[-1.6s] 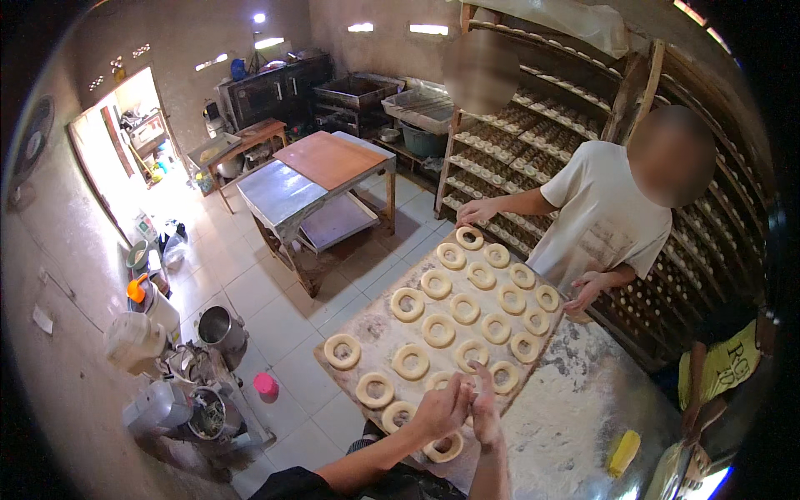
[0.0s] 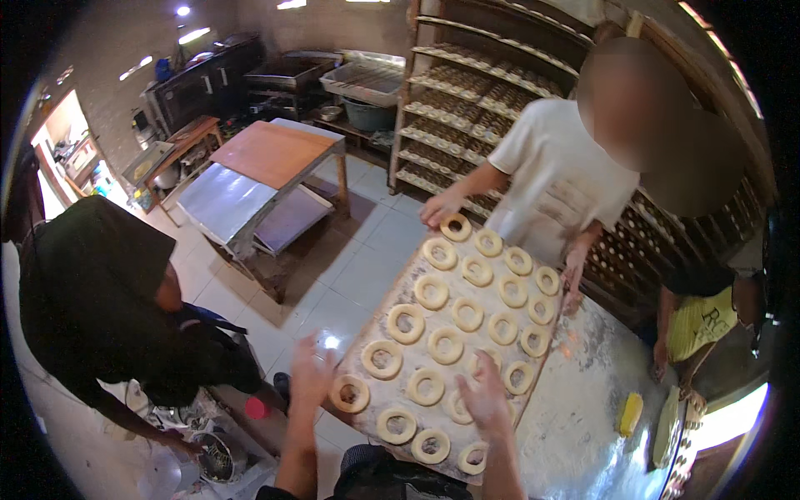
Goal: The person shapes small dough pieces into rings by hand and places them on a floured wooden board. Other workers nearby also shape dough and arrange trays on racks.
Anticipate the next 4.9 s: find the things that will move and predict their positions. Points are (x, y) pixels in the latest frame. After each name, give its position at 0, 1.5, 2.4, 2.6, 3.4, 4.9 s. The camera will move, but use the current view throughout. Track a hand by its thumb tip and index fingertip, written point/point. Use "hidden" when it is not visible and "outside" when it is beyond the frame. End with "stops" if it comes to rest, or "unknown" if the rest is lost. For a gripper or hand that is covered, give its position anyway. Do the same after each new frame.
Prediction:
dough piece: hidden (479, 456) (581, 425) (579, 436) (527, 468) (484, 450)
dough piece: hidden (438, 439) hidden hidden (550, 424) (550, 424)
left hand: (331, 354)/(318, 334) (439, 435)/(436, 425) (560, 428)/(558, 418) (563, 435)/(566, 424) (508, 445)/(502, 438) (461, 441)/(466, 415)
right hand: (458, 379)/(478, 353) (469, 452)/(473, 437) (567, 427)/(574, 411) (560, 422)/(577, 399) (548, 442)/(522, 421) (483, 443)/(506, 431)

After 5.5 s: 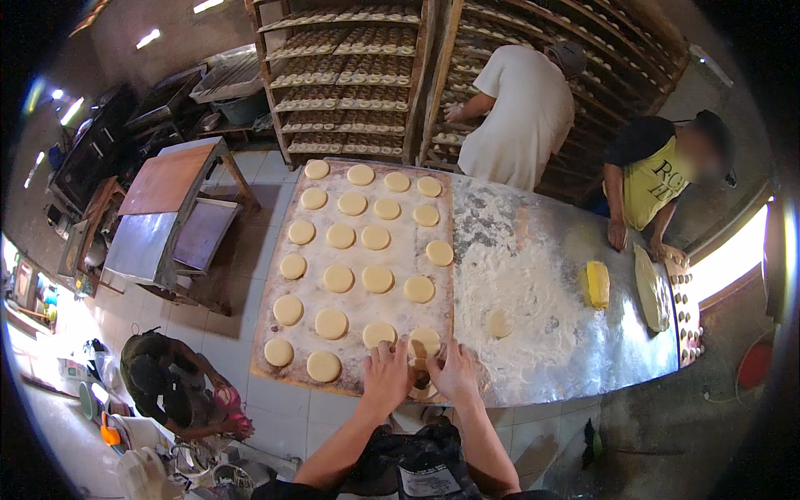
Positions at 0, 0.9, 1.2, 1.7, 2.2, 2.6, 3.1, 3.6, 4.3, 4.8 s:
dough piece: (424, 340) (510, 350) (531, 346) (520, 336) (499, 341) (469, 339) (445, 321) (438, 321) (429, 330) (425, 328)
dough piece: (379, 335) (466, 343) hidden hidden hidden (496, 352) (496, 352) (496, 352) (492, 345) (513, 344)
left hand: (408, 370)/(403, 338) (459, 350)/(462, 334) (506, 348)/(503, 334) (507, 344)/(508, 323) (498, 342)/(488, 328) (456, 324)/(452, 319) (447, 316)/(441, 305) (434, 301)/(419, 280) (414, 333)/(401, 301) (500, 356)/(490, 350)
right hand: (433, 360)/(448, 335) (507, 352)/(517, 338) (525, 350)/(534, 334) (517, 340)/(510, 313) (513, 324)/(485, 307) (483, 322)/(459, 303) (455, 315)/(453, 291) (452, 297)/(462, 286) (465, 344)/(485, 321) (506, 355)/(519, 334)

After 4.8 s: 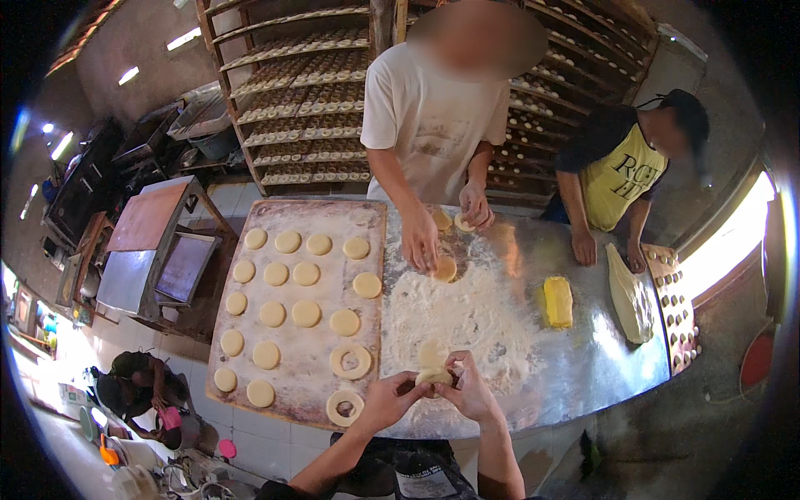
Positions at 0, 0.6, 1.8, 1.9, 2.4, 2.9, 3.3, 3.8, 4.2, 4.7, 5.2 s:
dough piece: (431, 354) (431, 354) (431, 354) (431, 354) (431, 354) (431, 354) (427, 366) (436, 366) (454, 367) (416, 370) (342, 361)
dough piece: (434, 379) (459, 387) (327, 411) (307, 395) (298, 390) (302, 400) stops
left hand: (426, 389)/(420, 382) (444, 389)/(443, 364) (323, 393)/(322, 386) (317, 392)/(315, 381) (308, 384)/(306, 372) (306, 397)/(283, 363) (311, 395)/(287, 358) (432, 371)/(426, 361) (444, 370)/(440, 342) (407, 364)/(406, 356) (338, 350)/(339, 348)
right hand: (435, 388)/(449, 367) (480, 367)/(459, 351) (349, 394)/(326, 373) (321, 399)/(316, 374) (305, 384)/(310, 362) (316, 392)/(321, 358) (402, 367)/(421, 351) (439, 369)/(452, 347) (452, 364)/(458, 332) (449, 350)/(413, 343) (354, 343)/(346, 323)

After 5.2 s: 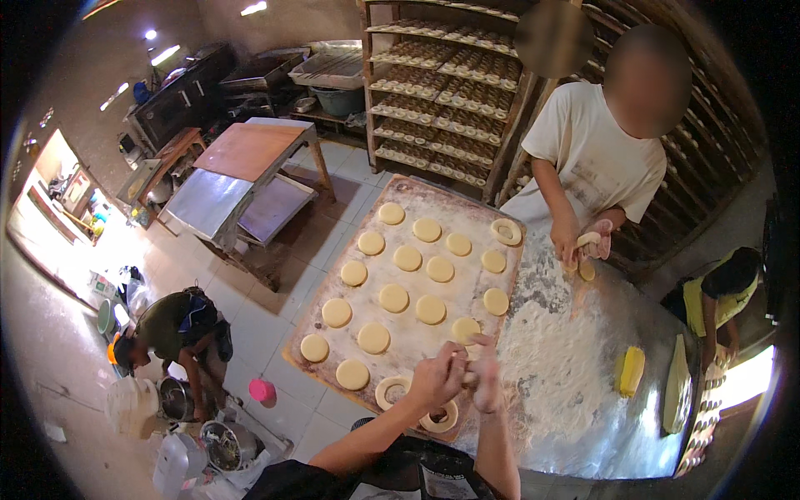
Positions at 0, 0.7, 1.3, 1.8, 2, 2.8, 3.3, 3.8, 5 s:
dough piece: (470, 372) (435, 349) (415, 351) stops
dough piece: (374, 337) (374, 337) (372, 339) (370, 341) (493, 370) (570, 399) (537, 399) (433, 372) (381, 338)
dough piece: (336, 312) (336, 312) (336, 312) (335, 315) (455, 342) (495, 368) (521, 384) stops
left hand: (462, 359)/(461, 356) (431, 332)/(429, 333) (404, 341)/(393, 314) (353, 317)/(344, 312) (453, 354)/(449, 339) (557, 405)/(557, 394) (524, 394)/(526, 368) (433, 362)/(432, 357) (380, 320)/(374, 291)
right hand: (493, 360)/(478, 334) (450, 328)/(448, 318) (416, 344)/(439, 319) (364, 353)/(373, 339) (491, 378)/(499, 363) (557, 400)/(574, 381) (551, 381)/(537, 369) (468, 361)/(454, 337) (401, 328)/(428, 301)

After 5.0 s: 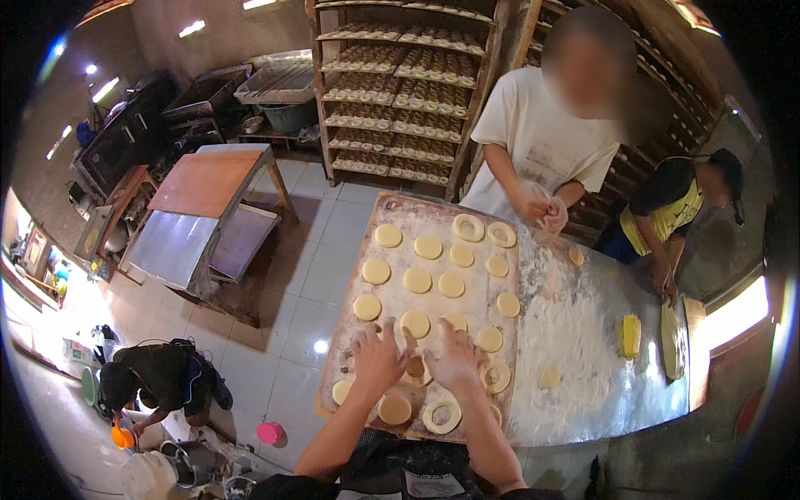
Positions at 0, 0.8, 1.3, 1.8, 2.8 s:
dough piece: (549, 376) (545, 379) (580, 377) (573, 381) (426, 363)
left hand: (404, 348)/(391, 321) (473, 369)/(463, 341) (557, 384)/(549, 378) (537, 380)/(540, 358) (422, 347)/(421, 344)
right hand: (426, 351)/(446, 318) (543, 379)/(551, 372) (559, 386)/(566, 366) (564, 371)/(551, 356) (458, 348)/(420, 330)

